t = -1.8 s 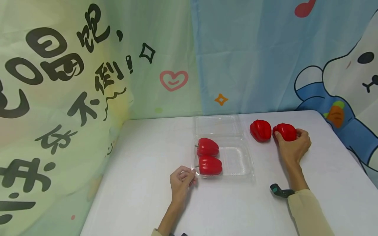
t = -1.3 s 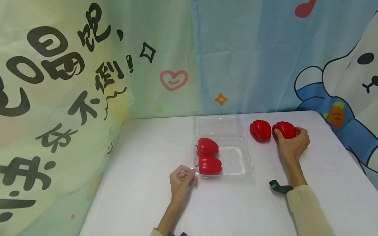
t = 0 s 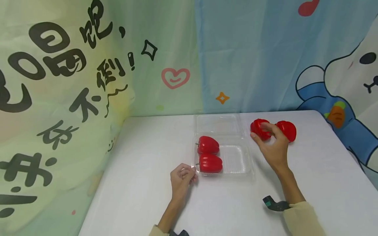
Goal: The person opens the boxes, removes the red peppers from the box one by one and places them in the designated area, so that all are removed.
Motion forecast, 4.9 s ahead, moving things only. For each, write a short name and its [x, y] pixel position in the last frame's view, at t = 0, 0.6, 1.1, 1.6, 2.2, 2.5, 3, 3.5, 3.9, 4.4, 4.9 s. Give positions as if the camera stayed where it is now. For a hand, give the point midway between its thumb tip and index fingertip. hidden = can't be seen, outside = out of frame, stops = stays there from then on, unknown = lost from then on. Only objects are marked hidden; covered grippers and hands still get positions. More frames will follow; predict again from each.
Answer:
red bell pepper: [211, 164] [211, 164] [211, 164] [210, 163] [210, 163] [211, 163] [214, 162] [215, 161] [217, 159] [222, 156] [228, 152]
right hand: [259, 130] [220, 160] [218, 162] [217, 162] [216, 161] [216, 160] [219, 159] [221, 159] [224, 157] [229, 153] [237, 150]

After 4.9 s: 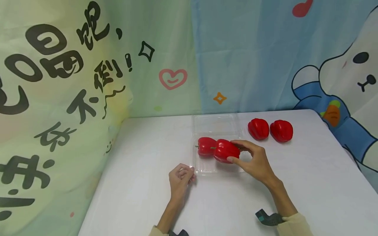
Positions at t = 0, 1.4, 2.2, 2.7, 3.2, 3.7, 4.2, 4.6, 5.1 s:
red bell pepper: [226, 151] [256, 143] [263, 147] [264, 150] [266, 152] stops
right hand: [234, 149] [264, 141] [272, 145] [273, 147] [274, 149] [273, 150] [269, 153] stops

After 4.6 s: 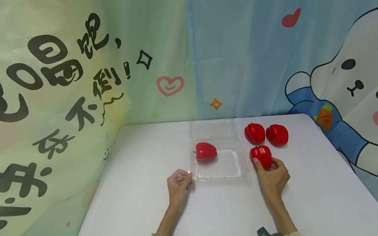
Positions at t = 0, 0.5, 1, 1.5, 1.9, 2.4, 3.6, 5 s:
right hand: [265, 157] [266, 158] [266, 153] [251, 146] [262, 150] [261, 152] [259, 153] [212, 150]

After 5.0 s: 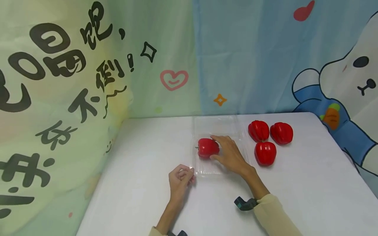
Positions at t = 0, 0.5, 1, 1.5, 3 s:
red bell pepper: [209, 148] [209, 150] [216, 147] [225, 141] [294, 155]
right hand: [215, 147] [215, 150] [221, 148] [231, 142] [301, 153]

